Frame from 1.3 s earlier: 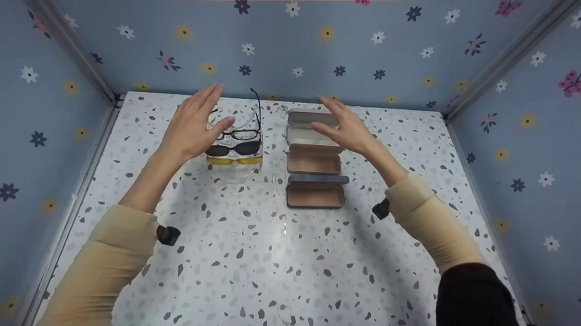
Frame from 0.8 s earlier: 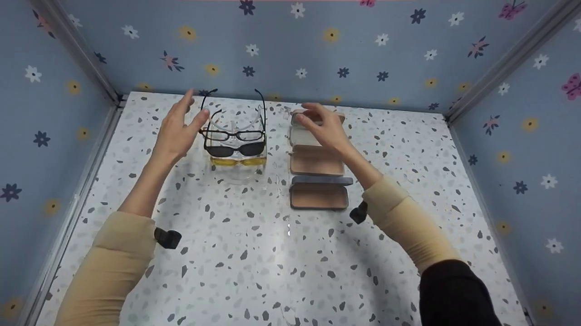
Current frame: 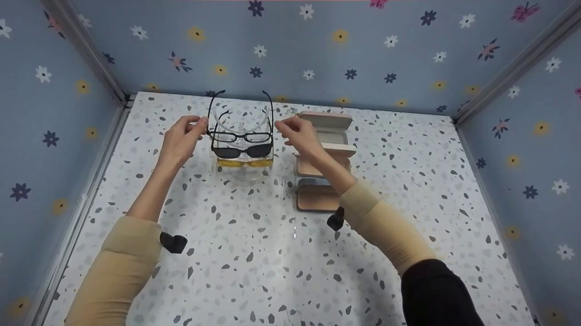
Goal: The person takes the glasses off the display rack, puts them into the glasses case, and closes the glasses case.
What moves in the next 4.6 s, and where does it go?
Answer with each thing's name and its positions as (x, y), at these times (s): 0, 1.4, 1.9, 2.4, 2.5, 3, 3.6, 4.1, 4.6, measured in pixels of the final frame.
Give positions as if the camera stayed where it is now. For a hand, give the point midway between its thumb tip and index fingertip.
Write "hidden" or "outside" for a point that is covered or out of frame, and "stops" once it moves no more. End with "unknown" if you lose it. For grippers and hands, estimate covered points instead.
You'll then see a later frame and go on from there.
black-framed clear eyeglasses: (241, 137) (245, 134) (264, 146) (294, 171) (299, 176) (314, 189) (318, 191) (322, 193) (324, 192)
left hand: (197, 113) (208, 120) (229, 133) (262, 155) (266, 159) (280, 173) (284, 175) (285, 171) (290, 175)
right hand: (270, 121) (268, 118) (293, 129) (323, 154) (327, 160) (337, 177) (340, 179) (343, 180) (346, 179)

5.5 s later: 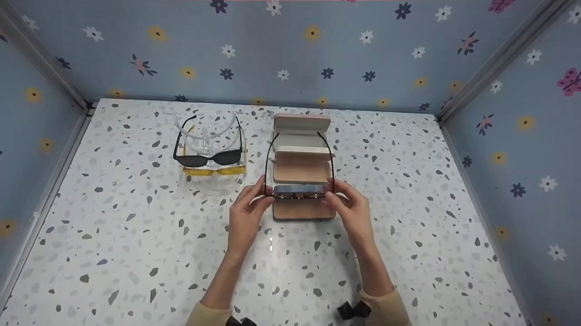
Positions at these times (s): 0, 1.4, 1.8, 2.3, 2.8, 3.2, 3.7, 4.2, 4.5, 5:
black-framed clear eyeglasses: (299, 196) (297, 200) (298, 199) (297, 199) (297, 202) (299, 202) (302, 206) stops
left hand: (263, 183) (268, 191) (269, 192) (267, 192) (267, 192) (266, 193) (270, 197) stops
right hand: (320, 183) (322, 182) (322, 182) (318, 184) (316, 187) (317, 191) (320, 196) stops

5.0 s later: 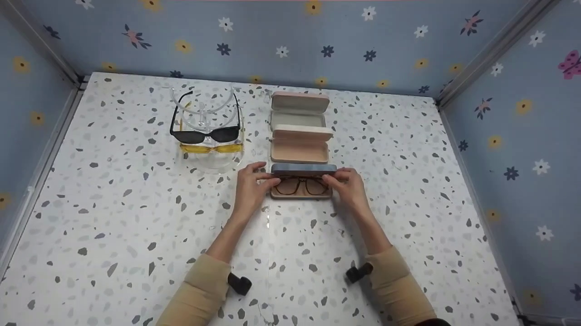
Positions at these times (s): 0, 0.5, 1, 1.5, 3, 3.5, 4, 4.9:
right hand: (319, 176) (319, 176) (323, 174) (328, 160) (319, 170) (319, 174) stops

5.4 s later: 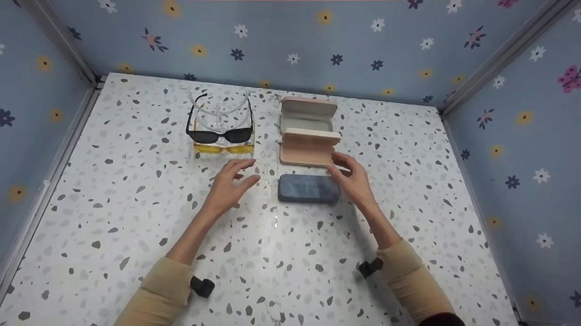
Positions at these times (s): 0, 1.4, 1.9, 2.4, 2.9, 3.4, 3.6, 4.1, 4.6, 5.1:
black sunglasses: (221, 136) (221, 136) (221, 136) (222, 139) (229, 147) (245, 156) (254, 158) (279, 162) (291, 163) (301, 164)
left hand: (250, 165) (179, 123) (184, 124) (186, 130) (194, 145) (214, 161) (224, 165) (250, 172) (260, 165) (268, 159)
right hand: (323, 155) (249, 121) (242, 122) (243, 122) (248, 124) (262, 127) (268, 128) (287, 130) (308, 136) (322, 145)

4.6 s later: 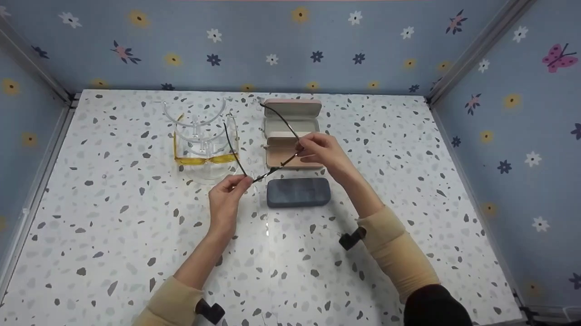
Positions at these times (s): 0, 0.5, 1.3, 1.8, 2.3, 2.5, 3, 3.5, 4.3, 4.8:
black sunglasses: (277, 168) (287, 168) (291, 171) (296, 173) stops
left hand: (245, 174) (252, 167) (254, 160) (260, 162) (260, 162) (261, 162) (262, 163) stops
right hand: (292, 140) (307, 148) (313, 159) stops

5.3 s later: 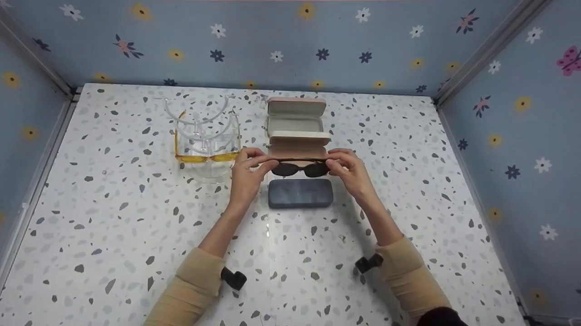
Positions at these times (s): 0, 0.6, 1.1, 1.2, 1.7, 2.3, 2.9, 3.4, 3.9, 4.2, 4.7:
black sunglasses: (300, 168) (301, 159) (298, 155) stops
left hand: (270, 156) (272, 144) (270, 141) (269, 141) (269, 141) (269, 143) (268, 144) (267, 143) (270, 135) stops
right hand: (319, 156) (317, 147) (314, 145) (314, 145) (315, 145) (314, 145) (317, 144) (318, 144) (322, 133) (318, 133) (315, 135)

